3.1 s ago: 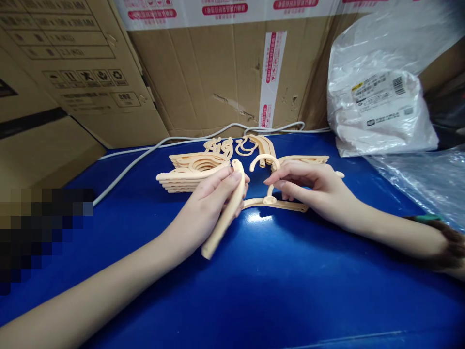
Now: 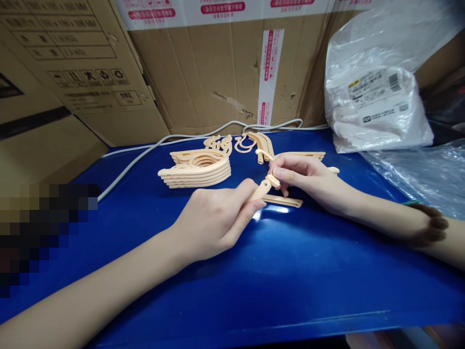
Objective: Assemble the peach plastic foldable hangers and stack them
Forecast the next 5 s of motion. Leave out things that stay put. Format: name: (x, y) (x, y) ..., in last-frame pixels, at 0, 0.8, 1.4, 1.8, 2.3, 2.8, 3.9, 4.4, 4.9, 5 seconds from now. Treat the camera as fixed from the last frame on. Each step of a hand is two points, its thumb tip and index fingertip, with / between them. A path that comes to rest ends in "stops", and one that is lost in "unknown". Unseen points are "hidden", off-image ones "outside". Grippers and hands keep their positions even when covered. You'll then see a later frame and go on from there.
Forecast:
peach plastic hanger hook: (270, 162) (271, 163) (274, 164) (268, 172) (274, 161) (274, 160) (270, 167) stops
peach curved hanger arm: (257, 194) (260, 196) (262, 202) (255, 189) (248, 183) (249, 187) (256, 201) (261, 203) stops
left hand: (259, 204)/(252, 206) (257, 206)/(248, 209) (262, 209)/(251, 208) (250, 195)/(242, 199) (248, 190)/(240, 195) (248, 194)/(235, 203) (253, 211)/(243, 220) (256, 212)/(250, 214) stops
right hand: (271, 172)/(271, 180) (269, 182)/(269, 188) (270, 187)/(277, 191) (265, 199)/(265, 201) (274, 177)/(275, 175) (273, 179)/(273, 177) (271, 188)/(267, 191) (271, 193)/(268, 199) stops

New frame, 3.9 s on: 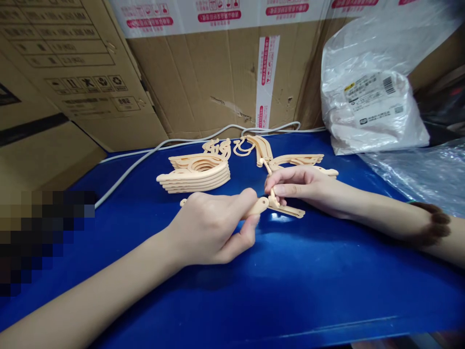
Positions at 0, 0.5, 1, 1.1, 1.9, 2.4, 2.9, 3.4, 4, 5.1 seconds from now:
peach plastic hanger hook: (269, 172) (268, 172) (269, 173) (269, 172) (272, 170) (271, 170) (275, 168) (280, 168) (279, 175) (263, 168)
peach curved hanger arm: (256, 207) (260, 208) (260, 207) (260, 206) (256, 207) (255, 206) (255, 206) (256, 209) (255, 225) (249, 204)
peach curved hanger arm: (282, 208) (282, 208) (282, 208) (282, 208) (282, 208) (282, 208) (282, 208) (282, 208) (282, 208) (262, 215)
left hand: (253, 217)/(243, 226) (256, 218)/(250, 220) (257, 218)/(248, 219) (257, 216)/(247, 218) (253, 213)/(243, 215) (254, 215)/(242, 215) (254, 214)/(244, 215) (258, 214)/(244, 214) (264, 226)/(255, 214) (267, 204)/(258, 208)
right hand: (271, 193)/(266, 196) (270, 197)/(268, 203) (269, 198)/(267, 202) (269, 197)/(267, 201) (268, 194)/(268, 198) (267, 194)/(266, 199) (266, 196)/(266, 197) (271, 194)/(272, 202) (273, 206)/(284, 216) (273, 213)/(257, 202)

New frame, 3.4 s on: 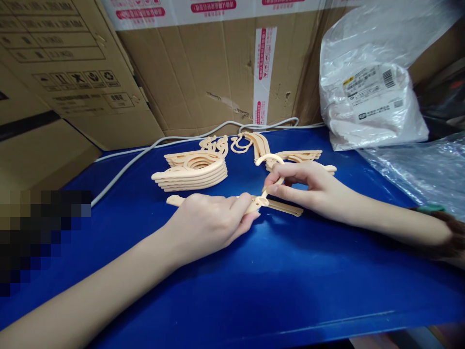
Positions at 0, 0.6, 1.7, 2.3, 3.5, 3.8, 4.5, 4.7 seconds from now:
peach plastic hanger hook: (277, 164) (276, 172) (259, 164) (248, 164) (254, 173) stops
peach curved hanger arm: (252, 207) (252, 222) (245, 201) (223, 220) (216, 228) (215, 231) (216, 233) (216, 237)
peach curved hanger arm: (278, 206) (278, 206) (258, 212) (271, 214) (277, 204) (276, 207) (272, 207) (271, 209)
left hand: (254, 211)/(241, 212) (260, 224)/(251, 211) (263, 201)/(254, 205) (260, 189)/(246, 205) (254, 199)/(262, 199) (256, 201)/(265, 204) (257, 211)/(263, 206) (258, 214)/(259, 211)
right hand: (267, 191)/(269, 199) (269, 203)/(281, 213) (270, 210)/(253, 199) (258, 223)/(257, 206) (256, 215)/(262, 209) (259, 214)/(265, 212) (261, 211)/(267, 209) (261, 213)/(268, 210)

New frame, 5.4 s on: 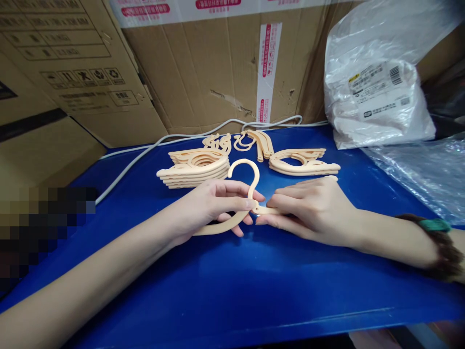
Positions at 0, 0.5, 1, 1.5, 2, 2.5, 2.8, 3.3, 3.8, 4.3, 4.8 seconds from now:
peach plastic hanger hook: (255, 170) (256, 167) (256, 171) (255, 172) (259, 169) (261, 169) (263, 170) (263, 168) (264, 167) (266, 167) (269, 173)
peach curved hanger arm: (219, 228) (219, 224) (219, 227) (220, 226) (220, 224) (222, 224) (226, 222) (244, 204) (241, 209) (240, 213) (181, 216)
peach curved hanger arm: (270, 210) (272, 202) (270, 204) (262, 207) (272, 205) (271, 206) (271, 206) (272, 203) (273, 201) (272, 201) (275, 205)
left hand: (261, 206)/(266, 203) (253, 191)/(266, 191) (260, 199)/(267, 198) (261, 201)/(264, 202) (259, 198)/(267, 198) (261, 196)/(269, 202) (265, 197)/(268, 204) (257, 211)/(270, 210) (254, 222)/(272, 208) (256, 223)/(278, 208) (252, 214)/(259, 197)
right hand: (264, 217)/(276, 216) (264, 209)/(276, 208) (265, 210)/(273, 206) (265, 207)/(276, 212) (262, 215)/(270, 211) (262, 211)/(273, 213) (262, 211)/(278, 215) (262, 209)/(280, 213) (262, 208)/(271, 212) (262, 207)/(270, 213) (261, 211)/(280, 215)

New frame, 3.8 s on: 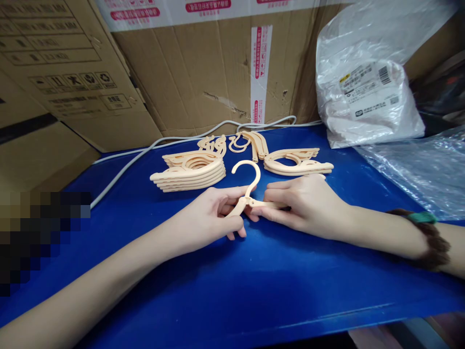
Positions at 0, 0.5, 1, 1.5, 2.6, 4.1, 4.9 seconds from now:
peach plastic hanger hook: (256, 170) (259, 170) (262, 176) (256, 166) (254, 175) (258, 186) (257, 189)
peach curved hanger arm: (235, 212) (233, 217) (174, 221) (171, 211) (258, 221) (262, 208) (260, 214)
peach curved hanger arm: (267, 204) (266, 204) (269, 207) (270, 192) (261, 170) (256, 176) (254, 180)
left hand: (248, 225)/(266, 210) (250, 226)/(271, 210) (246, 217)/(253, 200) (241, 203)/(233, 211) (255, 223)/(254, 221) (250, 208)/(255, 208) (254, 209)/(251, 213)
right hand: (256, 211)/(266, 214) (255, 210)/(265, 215) (255, 214)/(274, 217) (253, 205)/(260, 188) (259, 190)/(261, 194) (264, 186)/(263, 188) (257, 209)/(260, 209)

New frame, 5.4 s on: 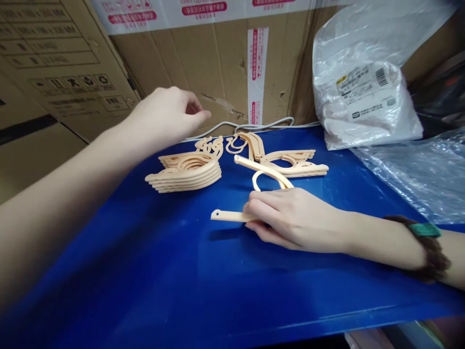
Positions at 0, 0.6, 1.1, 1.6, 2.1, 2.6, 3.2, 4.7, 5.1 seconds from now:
peach plastic hanger hook: (256, 178) (250, 183) (251, 181) (253, 178) (286, 143) (261, 159) (244, 183) (249, 187) (254, 180)
peach curved hanger arm: (240, 217) (241, 215) (242, 212) (243, 208) (264, 165) (247, 188) (239, 225) (246, 228) (249, 217)
peach curved hanger arm: (267, 170) (261, 172) (263, 171) (264, 167) (302, 137) (272, 150) (253, 174) (257, 174) (260, 169)
small peach hanger clip: hidden hidden (206, 137) (204, 122) (239, 174) (234, 200) (238, 199) (242, 200) (242, 199)
left hand: (211, 113)/(200, 118) (219, 154)/(203, 157) (212, 156)/(204, 156) (207, 123)/(199, 127) (228, 194)/(220, 205) (226, 209)/(221, 215) (233, 212)/(234, 204) (232, 211)/(245, 205) (214, 205)/(244, 199)
right hand: (251, 223)/(254, 225) (251, 219)/(255, 220) (252, 216)/(256, 218) (252, 215)/(256, 214) (274, 171)/(276, 169) (257, 195)/(257, 195) (254, 227)/(251, 225) (252, 235)/(255, 227) (257, 225)/(256, 221)

